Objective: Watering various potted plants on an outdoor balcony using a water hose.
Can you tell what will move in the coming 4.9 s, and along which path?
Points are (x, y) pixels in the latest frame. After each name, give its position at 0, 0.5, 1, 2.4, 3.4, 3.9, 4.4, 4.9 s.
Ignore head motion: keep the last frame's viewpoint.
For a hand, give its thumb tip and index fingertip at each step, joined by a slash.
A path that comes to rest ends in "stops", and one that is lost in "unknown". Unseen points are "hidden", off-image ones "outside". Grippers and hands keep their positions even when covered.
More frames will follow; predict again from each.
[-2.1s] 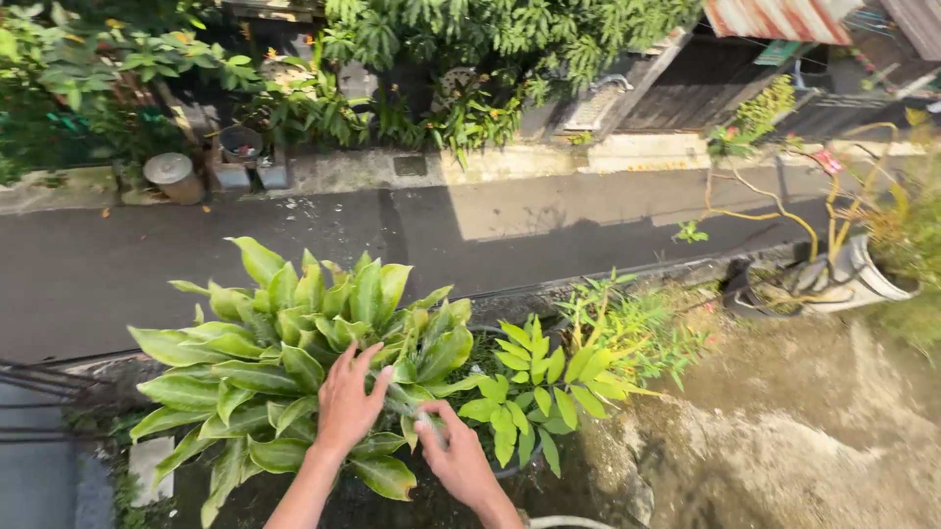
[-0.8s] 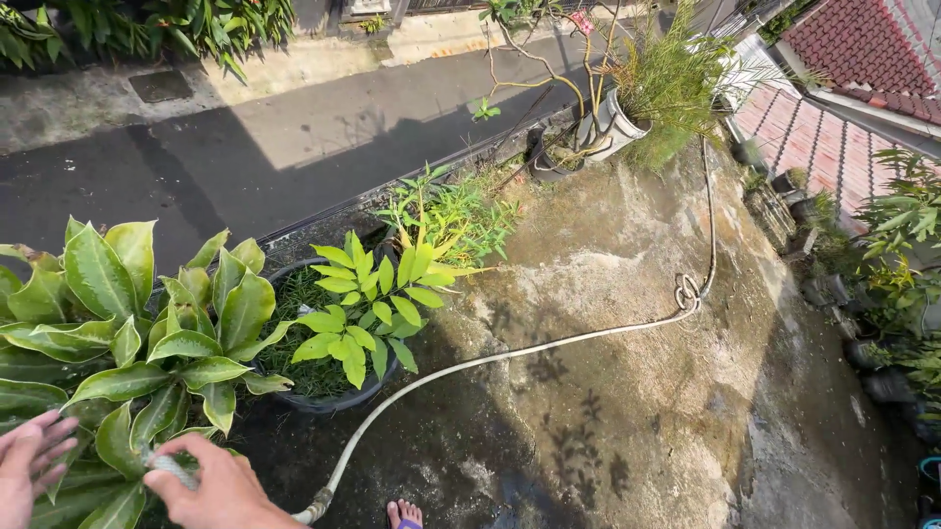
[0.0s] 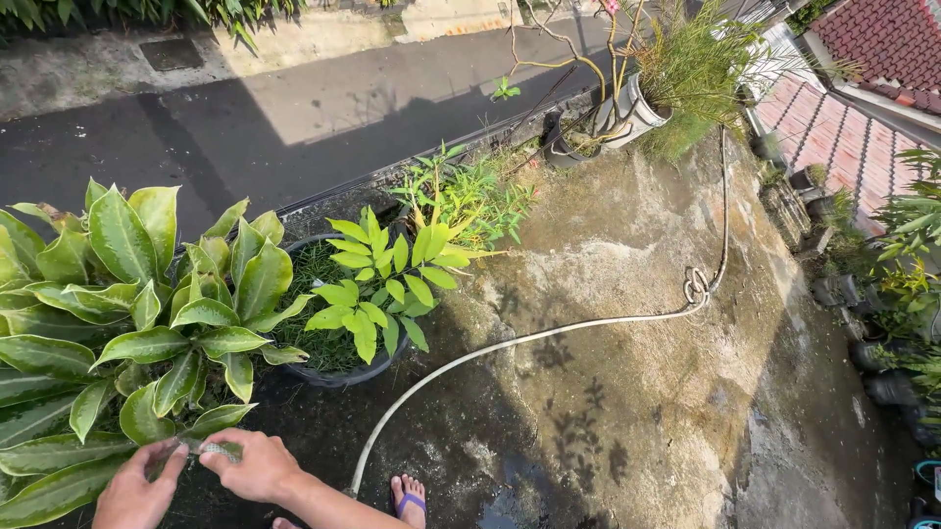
white garden hose: (360, 470) (337, 482) (326, 510) (280, 495) (262, 463) (292, 491) (291, 498) (275, 492)
leafy stalk of variegated plant: (96, 448) (96, 448) (96, 448) (163, 497) outside outside stops
left hand: (182, 452)/(165, 441) (153, 494)/(128, 507) (88, 504)/(105, 484) (189, 455)/(154, 440) (180, 463)/(160, 456) (218, 495)/(163, 485) (243, 493)/(184, 490) (243, 496)/(189, 490)
right hand: (199, 464)/(203, 447) (200, 467)/(199, 453) (248, 445)/(249, 437) (223, 410)/(221, 406) (177, 399)/(179, 395) (210, 430)/(207, 419) (206, 443)/(205, 431) (192, 438)/(190, 425)

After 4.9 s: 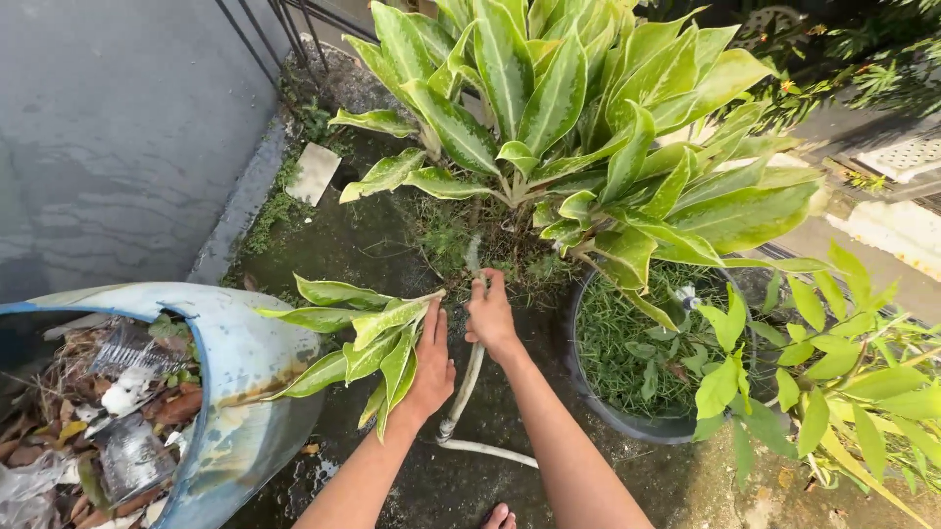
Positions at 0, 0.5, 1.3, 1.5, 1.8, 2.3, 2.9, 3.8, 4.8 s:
white garden hose: (462, 397) (455, 394) (478, 433) (481, 441) (484, 434) (494, 427) (499, 415) (482, 407) (477, 427)
leafy stalk of variegated plant: (360, 335) (360, 344) (366, 349) (356, 333) (353, 326) (362, 336) (375, 344) (384, 336) (416, 347)
left hand: (449, 364)/(438, 310) (451, 368)/(440, 316) (452, 372)/(437, 321) (443, 367)/(429, 315) (438, 362)/(428, 311) (451, 367)/(438, 320) (448, 369)/(441, 327) (455, 374)/(441, 325) (467, 393)/(447, 351)
right hand: (480, 280)/(486, 272) (475, 281)/(482, 272) (491, 318)/(498, 312) (492, 326)/(499, 317) (522, 324)/(528, 320) (538, 318)/(544, 313) (554, 303)/(558, 298) (498, 283)/(506, 274) (493, 304)/(502, 295)

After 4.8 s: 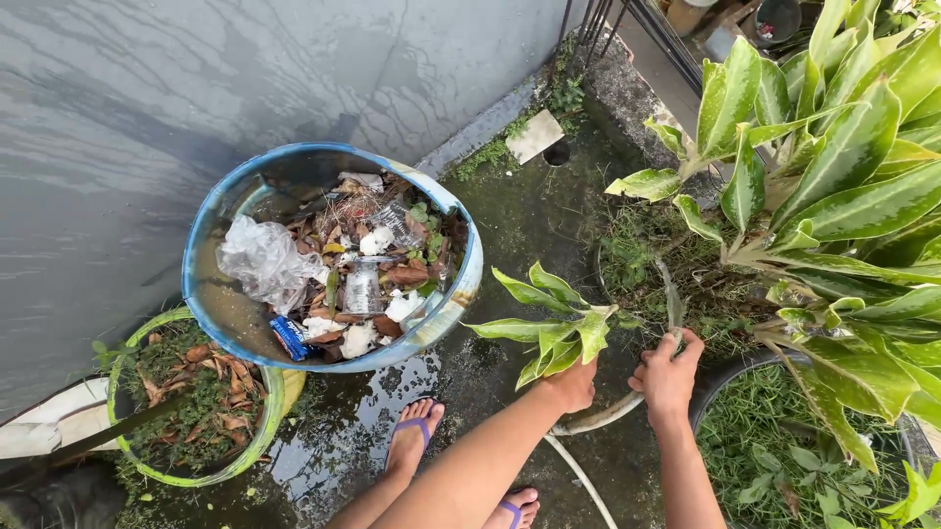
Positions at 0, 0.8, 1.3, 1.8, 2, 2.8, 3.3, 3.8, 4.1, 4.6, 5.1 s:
white garden hose: (591, 422) (594, 417) (600, 401) (598, 391) (599, 388) (577, 399) (577, 410) (576, 417) (571, 424) (577, 436) (617, 431)
leafy stalk of variegated plant: (559, 326) (558, 326) (556, 328) (551, 326) (543, 329) (529, 315) (532, 322) (531, 324) (578, 288) (647, 270) (649, 222)
left hand: (586, 389)/(585, 346) (588, 386)/(583, 354) (583, 384)/(584, 343) (582, 386)/(584, 363) (581, 383)/(585, 349) (601, 372)/(585, 362) (599, 370)/(587, 369) (589, 378)/(582, 370) (599, 378)/(596, 361) (641, 345)/(619, 294) (637, 256)/(626, 266)
right hand: (667, 336)/(674, 332) (662, 336)/(668, 334) (661, 326)/(670, 326) (651, 319)/(660, 318) (649, 318)/(658, 316) (660, 322)/(671, 321) (644, 323)/(657, 318) (636, 324)/(646, 318) (635, 337)/(643, 329) (634, 368)/(668, 356) (708, 365)/(716, 362)

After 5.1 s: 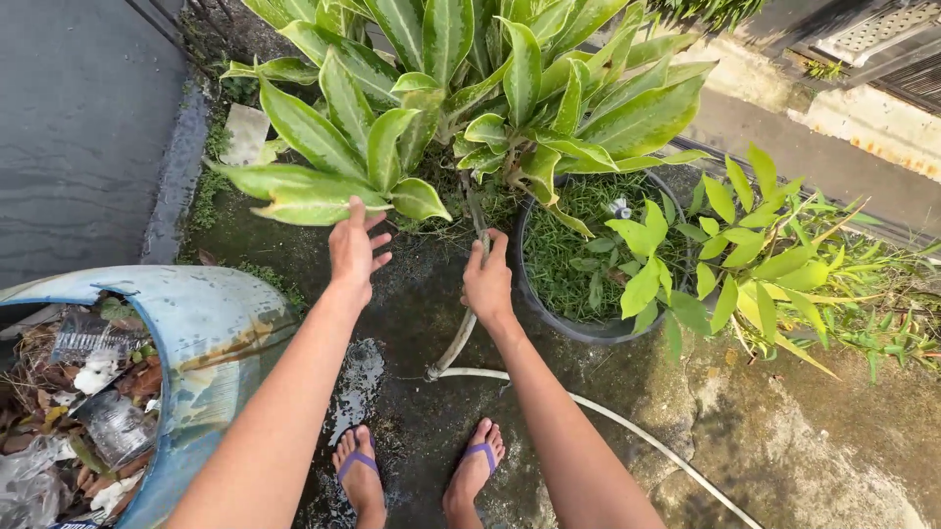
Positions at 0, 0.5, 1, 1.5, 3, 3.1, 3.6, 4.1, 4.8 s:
white garden hose: (453, 350) (444, 356) (426, 384) (428, 395) (457, 366) (459, 365) (459, 368) (445, 379) (437, 382)
leafy stalk of variegated plant: (346, 162) (318, 250) (311, 175) (312, 164) (327, 175) (328, 173) (323, 183) (329, 259) (341, 264)
left hand: (355, 200)/(369, 209) (347, 274)/(366, 266) (330, 213)/(344, 219) (335, 201)/(346, 203) (339, 210)/(360, 222) (340, 210)/(367, 224) (345, 225)/(351, 236) (371, 293)/(372, 290) (386, 308)/(385, 304)
right hand: (475, 243)/(486, 234) (459, 250)/(468, 241) (425, 282)/(434, 272) (425, 294)/(434, 284) (488, 258)/(496, 252) (489, 260)/(497, 253) (484, 267)/(491, 260) (449, 273)/(457, 263) (433, 271)/(441, 259)

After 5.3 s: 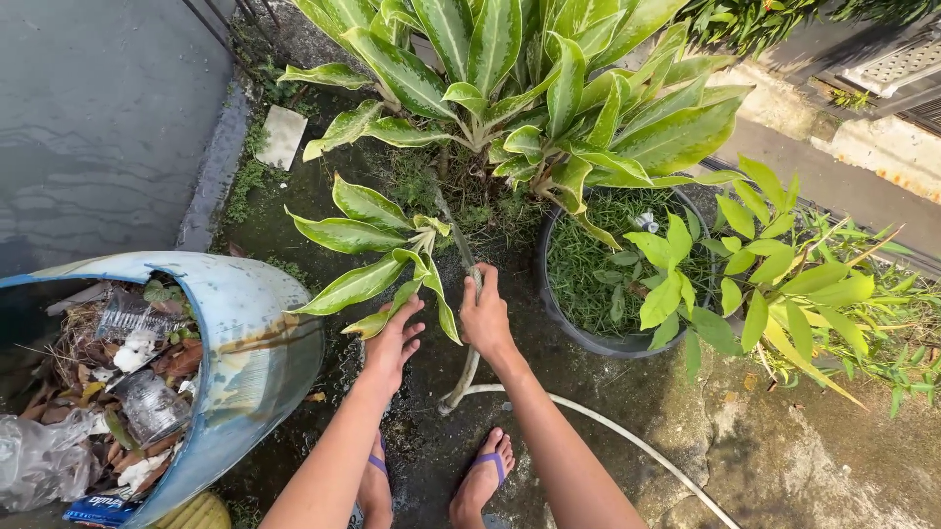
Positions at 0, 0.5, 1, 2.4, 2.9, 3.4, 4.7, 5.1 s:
white garden hose: (462, 384) (463, 387) (473, 399) (523, 478) outside outside (518, 445) (499, 476)
leafy stalk of variegated plant: (375, 253) (375, 248) (395, 247) (431, 183) stops
left hand: (414, 302)/(410, 299) (417, 300)/(414, 298) (421, 300)/(417, 296) (448, 447)/(445, 450) (403, 431)/(375, 433) (480, 495)/(457, 472) (336, 521)/(330, 521) (315, 516)/(311, 515)
right hand: (466, 280)/(473, 270) (471, 285)/(477, 276) (485, 298)/(491, 288) (629, 395)/(624, 390) (682, 427)/(675, 418) (721, 439)/(711, 426) (643, 321)/(641, 320) (592, 343)/(589, 341)

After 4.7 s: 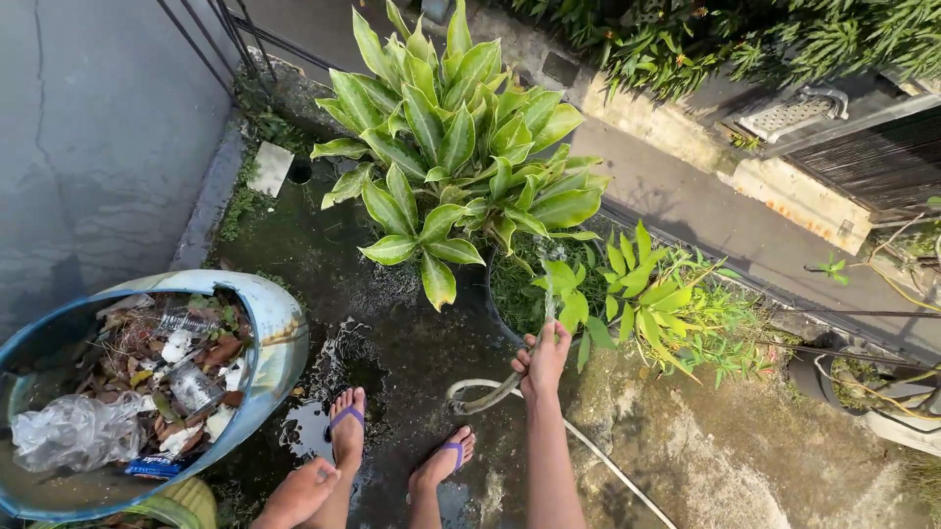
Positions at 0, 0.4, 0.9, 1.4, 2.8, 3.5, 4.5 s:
white garden hose: (473, 406) (460, 428) (462, 446) (460, 453) (501, 474) (533, 450) (525, 463)
left hand: (337, 476)/(330, 478) (321, 473)/(315, 475) (339, 475)/(330, 476) (339, 478)/(330, 480) (382, 491)/(376, 493) stops
right hand: (552, 325)/(551, 324) (522, 339)/(520, 338) (528, 364)/(526, 363) (522, 369)/(519, 368) (578, 410)/(571, 406) (622, 394)/(614, 390) (608, 394)/(600, 389)

